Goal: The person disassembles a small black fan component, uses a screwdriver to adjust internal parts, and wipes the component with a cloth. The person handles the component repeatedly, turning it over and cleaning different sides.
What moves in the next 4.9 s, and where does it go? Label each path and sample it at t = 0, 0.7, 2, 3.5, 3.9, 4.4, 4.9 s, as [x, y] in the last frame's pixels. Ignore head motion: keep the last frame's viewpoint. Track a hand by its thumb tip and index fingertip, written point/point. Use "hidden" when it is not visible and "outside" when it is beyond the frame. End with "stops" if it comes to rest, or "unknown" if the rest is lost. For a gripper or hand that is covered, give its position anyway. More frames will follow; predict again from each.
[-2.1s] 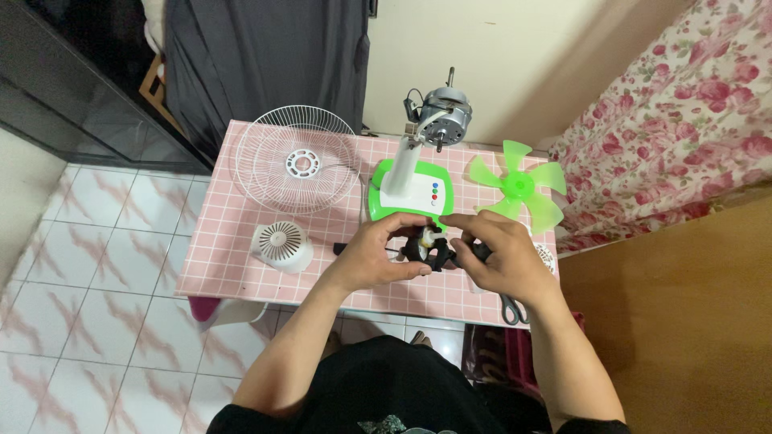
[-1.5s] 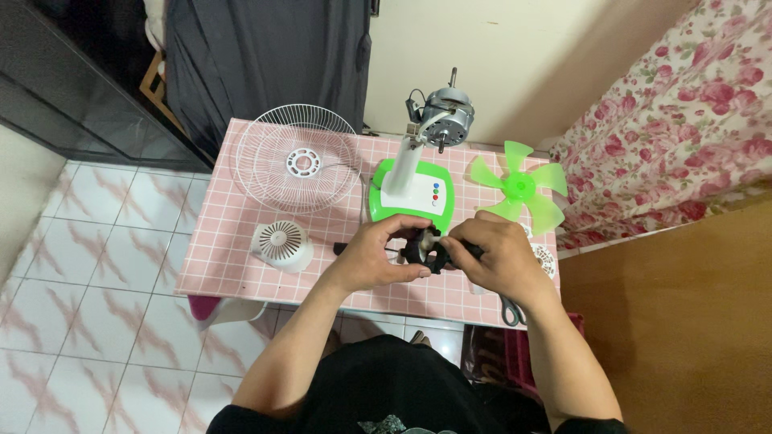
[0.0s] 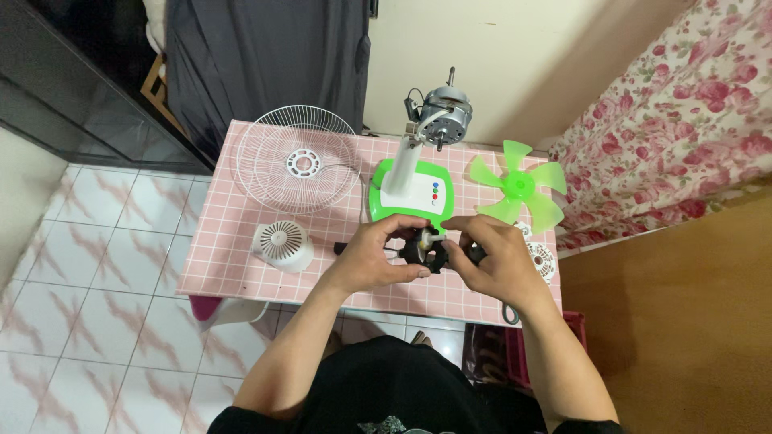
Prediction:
black fan gearbox with white gear: [426, 247] [425, 248] [422, 232] [427, 248] [420, 242] [411, 236] [422, 218]
dark gray cloth: [474, 252] [467, 253] [472, 237] [468, 269] [455, 273] [449, 268] [457, 249]
left hand: [425, 274]/[426, 225] [426, 276]/[428, 227] [432, 255]/[415, 211] [422, 271]/[432, 226] [407, 236]/[433, 225] [393, 217]/[417, 217] [396, 204]/[421, 201]
right hand: [447, 246]/[448, 228] [440, 245]/[452, 240] [477, 241]/[459, 230] [474, 252]/[461, 244] [433, 272]/[432, 250] [441, 256]/[441, 240] [461, 230]/[470, 216]

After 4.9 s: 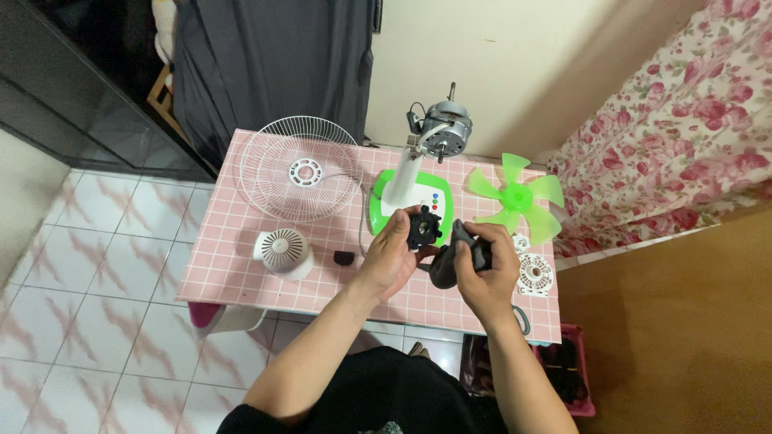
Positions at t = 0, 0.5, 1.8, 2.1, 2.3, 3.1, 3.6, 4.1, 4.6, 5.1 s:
black fan gearbox with white gear: [422, 228] [455, 229] [495, 208] [492, 207] [492, 206] [488, 209] [494, 212] stops
dark gray cloth: [456, 259] [482, 255] [517, 262] [514, 253] [517, 249] [510, 255] [513, 259] [514, 266] [509, 267] [504, 262]
left hand: [397, 214]/[422, 212] [444, 231]/[449, 213] [495, 218]/[471, 186] [488, 228]/[477, 193] [487, 226]/[480, 193] [486, 227]/[479, 195] [496, 230]/[484, 201] [490, 227]/[479, 203] [481, 221]/[474, 206] [490, 222]/[477, 208]
right hand: [461, 240]/[469, 227] [479, 232]/[481, 221] [512, 240]/[516, 231] [515, 234]/[524, 225] [521, 227]/[529, 220] [519, 233]/[523, 226] [512, 239]/[519, 229] [515, 240]/[515, 231] [515, 240]/[515, 231] [503, 240]/[505, 232]

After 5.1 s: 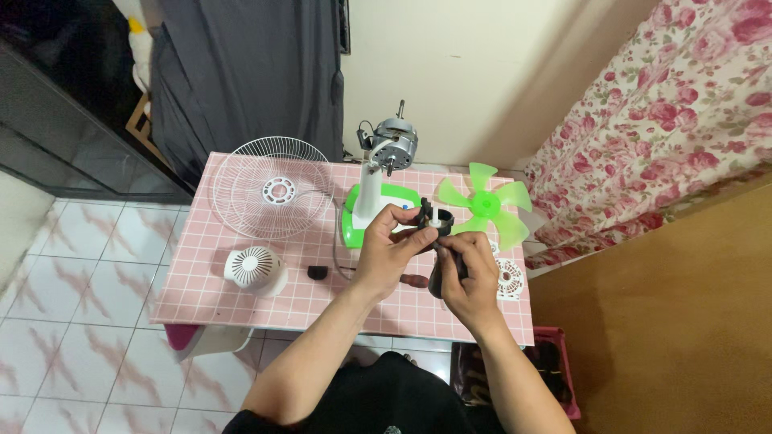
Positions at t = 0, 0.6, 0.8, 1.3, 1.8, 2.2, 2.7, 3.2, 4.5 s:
black fan gearbox with white gear: [435, 222] [436, 224] [433, 225] [436, 224] [435, 223] [434, 226] [432, 225] [427, 226] [419, 237]
dark gray cloth: [445, 270] [451, 267] [455, 267] [457, 260] [452, 264] [442, 273] [440, 272] [446, 272] [454, 236]
left hand: [430, 232]/[420, 219] [429, 226]/[418, 212] [425, 223]/[412, 195] [434, 228]/[428, 201] [434, 227]/[422, 204] [429, 227]/[426, 202] [425, 235]/[419, 208] [415, 233]/[416, 209] [399, 218]/[409, 226]
right hand: [444, 249]/[444, 241] [449, 245]/[450, 238] [449, 248]/[451, 239] [444, 247]/[450, 240] [441, 249]/[442, 240] [436, 253]/[437, 244] [428, 258]/[434, 243] [445, 252]/[449, 243] [445, 238]/[435, 227]

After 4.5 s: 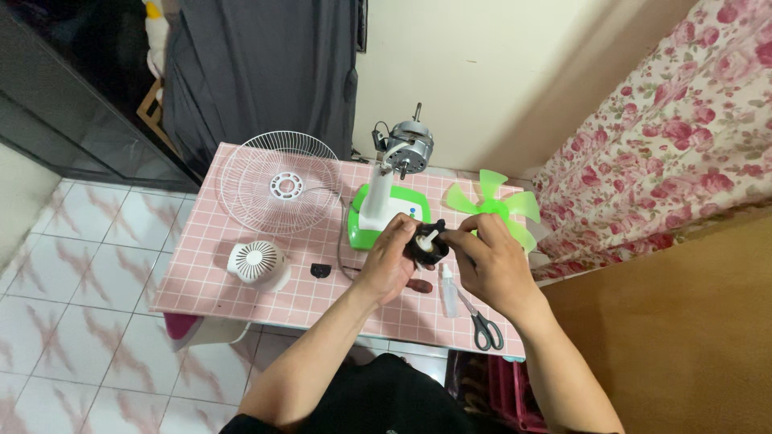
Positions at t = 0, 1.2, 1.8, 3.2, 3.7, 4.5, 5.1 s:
black fan gearbox with white gear: [428, 244] [425, 250] [424, 253] [398, 261] [399, 261] [447, 241] [458, 237]
dark gray cloth: [464, 245] [445, 270] hidden [445, 280] [426, 288] [483, 267] [489, 234]
left hand: [408, 222]/[418, 231] [409, 228]/[420, 238] [404, 233]/[418, 243] [377, 236]/[392, 244] [375, 226]/[396, 237] [460, 265]/[455, 219] [467, 257]/[464, 216]
right hand: [455, 246]/[446, 235] [445, 250]/[439, 240] [446, 261]/[426, 245] [441, 252]/[442, 240] [430, 269]/[425, 259] [477, 250]/[472, 238] [501, 241]/[491, 231]

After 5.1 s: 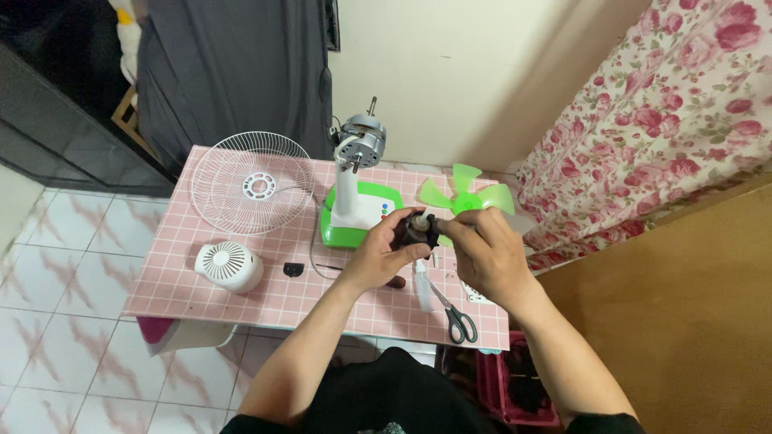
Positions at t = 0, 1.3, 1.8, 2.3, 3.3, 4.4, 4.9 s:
black fan gearbox with white gear: [419, 231] [400, 242] [406, 256] [401, 244] [400, 231] [407, 233] [407, 234]
dark gray cloth: [442, 227] [439, 268] [432, 245] [440, 264] [426, 283] [427, 277] [421, 260]
left hand: [427, 250]/[425, 210] [385, 258]/[411, 219] [394, 282]/[415, 230] [397, 266]/[412, 222] [399, 242]/[399, 215] [404, 248]/[409, 218] [410, 248]/[410, 218]
right hand: [455, 233]/[442, 223] [440, 243]/[433, 232] [446, 251]/[427, 242] [439, 245]/[432, 236] [425, 260]/[424, 252] [433, 266]/[417, 256] [434, 267]/[416, 257]

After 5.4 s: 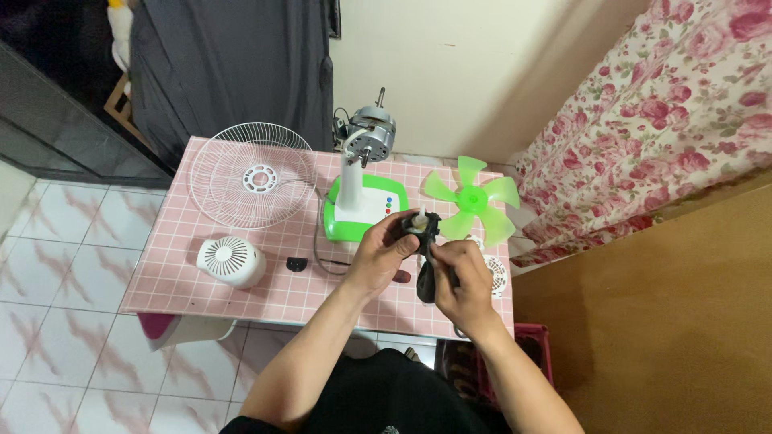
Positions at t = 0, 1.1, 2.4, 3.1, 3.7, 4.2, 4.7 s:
black fan gearbox with white gear: [421, 228] [421, 230] [419, 236] [426, 236] [430, 239] [413, 229] [403, 240]
dark gray cloth: [431, 276] [435, 282] [433, 272] [456, 258] [451, 267] [453, 275] [439, 285]
left hand: [414, 235]/[421, 210] [418, 245]/[423, 210] [406, 237]/[424, 217] [411, 239]/[426, 220] [421, 246]/[430, 221] [419, 248]/[407, 209] [414, 255]/[391, 229]
right hand: [436, 257]/[436, 249] [441, 257]/[434, 250] [439, 260]/[434, 246] [453, 246]/[455, 234] [449, 250]/[451, 238] [458, 251]/[458, 245] [434, 269]/[439, 262]

